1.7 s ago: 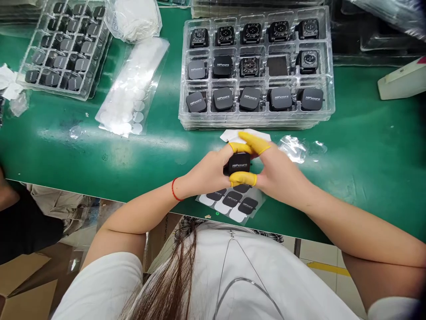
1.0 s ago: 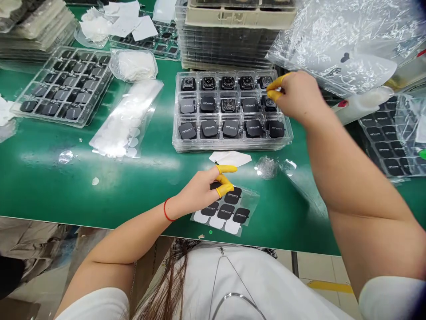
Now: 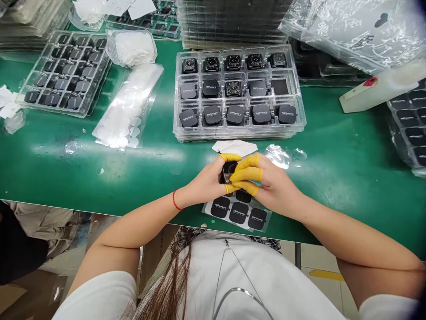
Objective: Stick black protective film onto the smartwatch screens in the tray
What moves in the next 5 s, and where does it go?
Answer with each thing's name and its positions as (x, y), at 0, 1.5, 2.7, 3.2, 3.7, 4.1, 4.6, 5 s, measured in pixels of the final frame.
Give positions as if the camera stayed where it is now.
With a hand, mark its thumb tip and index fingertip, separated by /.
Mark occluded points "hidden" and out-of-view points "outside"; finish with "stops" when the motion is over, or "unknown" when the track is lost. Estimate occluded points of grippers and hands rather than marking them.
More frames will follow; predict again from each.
black smartwatch: (230, 171) (222, 160) (225, 166) (231, 173) (230, 174) (230, 174) (272, 108) (275, 100)
black protective film with logo: hidden hidden hidden (233, 174) (232, 175) (231, 174) (272, 108) (275, 100)
left hand: (242, 186)/(241, 159) (237, 175)/(231, 147) (235, 179)/(234, 155) (234, 184)/(239, 161) (234, 185)/(237, 164) (235, 184)/(238, 163) (235, 180)/(228, 138) (231, 174)/(236, 156)
right hand: (241, 172)/(237, 176) (244, 173)/(241, 166) (241, 183)/(239, 187) (233, 166)/(233, 168) (234, 167)/(232, 169) (237, 164)/(232, 162) (277, 92)/(274, 94) (239, 85)/(238, 82)

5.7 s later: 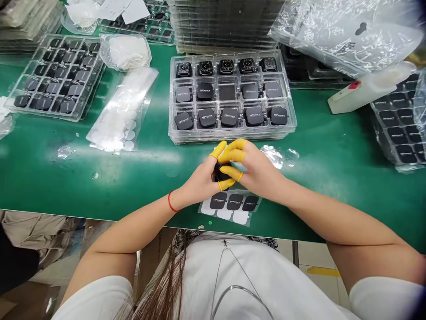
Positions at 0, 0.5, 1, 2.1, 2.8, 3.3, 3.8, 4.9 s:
black smartwatch: (222, 172) (226, 170) (223, 166) (221, 164) (223, 167) (221, 164) (221, 163) (226, 170)
white wiping cloth: (221, 151) (221, 150) (214, 180) (230, 151) stops
left hand: (236, 181)/(229, 146) (234, 185)/(234, 161) (235, 188)/(234, 162) (235, 179)/(228, 154) (233, 183)/(231, 155) (233, 177)/(227, 150) (235, 178)/(229, 151) (233, 184)/(235, 159)
right hand: (226, 166)/(220, 166) (235, 157)/(230, 156) (221, 172)/(219, 176) (243, 166)/(227, 160) (250, 187)/(237, 194) (234, 164)/(231, 154) (228, 168)/(226, 167) (235, 166)/(238, 165)

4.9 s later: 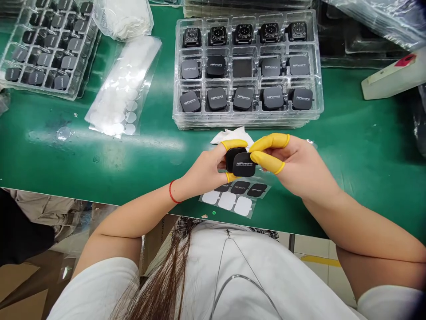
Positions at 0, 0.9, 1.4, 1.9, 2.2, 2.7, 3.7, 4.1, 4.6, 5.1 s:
black smartwatch: (235, 160) (238, 161) (247, 59) (244, 64) stops
black smartwatch: (243, 34) (243, 34) (243, 34) (243, 31) (244, 31) (237, 160) (238, 158) (238, 156) (236, 149) (234, 138)
white wiping cloth: (233, 136) (233, 136) (233, 136) (233, 136) (233, 136) (233, 136) (219, 164) (246, 123) (240, 129) (236, 134)
black protective film with logo: (244, 164) (238, 162) (247, 59) (244, 64) stops
black protective film with logo: hidden hidden (256, 183) (256, 183) (256, 183) (256, 183) (256, 183) (256, 183) (274, 145) (269, 151)
left hand: (243, 176)/(246, 148) (244, 179)/(248, 152) (237, 159)/(233, 131) (234, 158)/(236, 140) (233, 151)/(232, 137) (249, 176)/(243, 136) (245, 180)/(244, 157) (245, 169)/(237, 142) unknown
right hand: (248, 156)/(251, 155) (235, 167)/(240, 143) (263, 36)/(257, 42) (238, 22)/(245, 23) (236, 35)/(252, 23) (239, 158)/(233, 151) (235, 165)/(232, 167) (251, 140)/(247, 131) (268, 138)/(264, 134) (292, 140)/(294, 141)

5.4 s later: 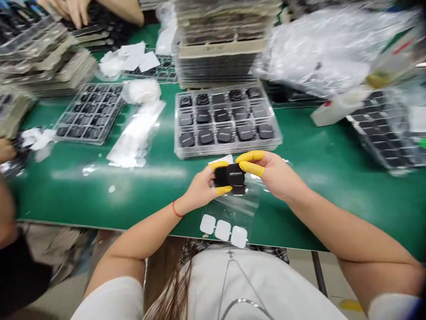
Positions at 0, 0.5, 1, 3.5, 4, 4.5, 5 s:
black smartwatch: (222, 176) (223, 180) (224, 180) (219, 98) stops
black smartwatch: (236, 95) (236, 95) (236, 95) hidden hidden (212, 181) (213, 173)
white wiping cloth: (222, 161) (222, 161) (222, 161) (222, 161) (226, 164) (215, 187) (238, 157)
black protective film with logo: (235, 174) (225, 181) (225, 180) (219, 98) stops
right hand: (239, 165)/(238, 163) (225, 173)/(225, 172) (226, 172)/(225, 172) (226, 181)/(226, 182) (242, 178)/(235, 169) (217, 189)/(218, 184) (232, 163)/(230, 152)

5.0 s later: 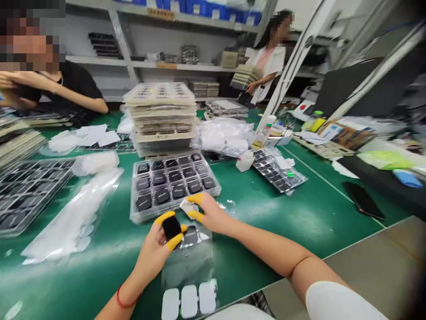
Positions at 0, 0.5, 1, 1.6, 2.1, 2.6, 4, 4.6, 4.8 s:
black smartwatch: (172, 228) (172, 225) (182, 232) (182, 233) (185, 234) (185, 159) stops
black smartwatch: (196, 157) (196, 157) (196, 157) (196, 157) (196, 157) hidden (186, 229) (188, 229) (193, 227)
white wiping cloth: (188, 208) (173, 217) (173, 217) (173, 217) (173, 217) (173, 217) (173, 217) (165, 250) (164, 249)
black protective film with logo: (190, 236) (196, 227) (188, 231) (187, 232) (189, 233) (185, 159) (183, 162) stops
left hand: (183, 230)/(174, 214) (179, 234)/(173, 214) (190, 242)/(185, 221) (189, 243)/(185, 222) (191, 246)/(188, 223) (185, 234)/(182, 218) (189, 242)/(183, 224) (190, 248)/(187, 224) (193, 252)/(191, 226)
right hand: (187, 214)/(184, 205) (191, 221)/(191, 221) (180, 228)/(183, 227) (180, 229)/(183, 228) (177, 239)/(174, 229) (187, 152)/(185, 152) (201, 214)/(199, 215) (184, 234)/(178, 239) (185, 237)/(169, 241)

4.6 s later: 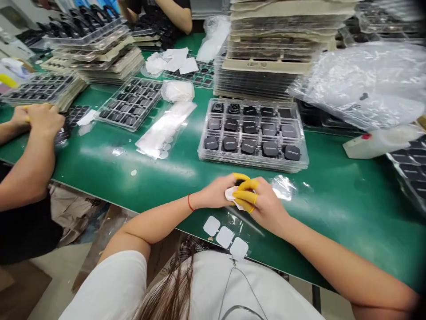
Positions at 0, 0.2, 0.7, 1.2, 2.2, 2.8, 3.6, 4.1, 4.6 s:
black smartwatch: (238, 185) (239, 187) (238, 184) (237, 181) (242, 186) (242, 186) (244, 192) (289, 108) (287, 111)
white wiping cloth: (233, 196) (239, 194) hidden hidden (255, 173) stops
black protective film with logo: hidden hidden hidden (250, 181) (243, 186) (243, 187) (244, 193) (289, 108) (287, 111)

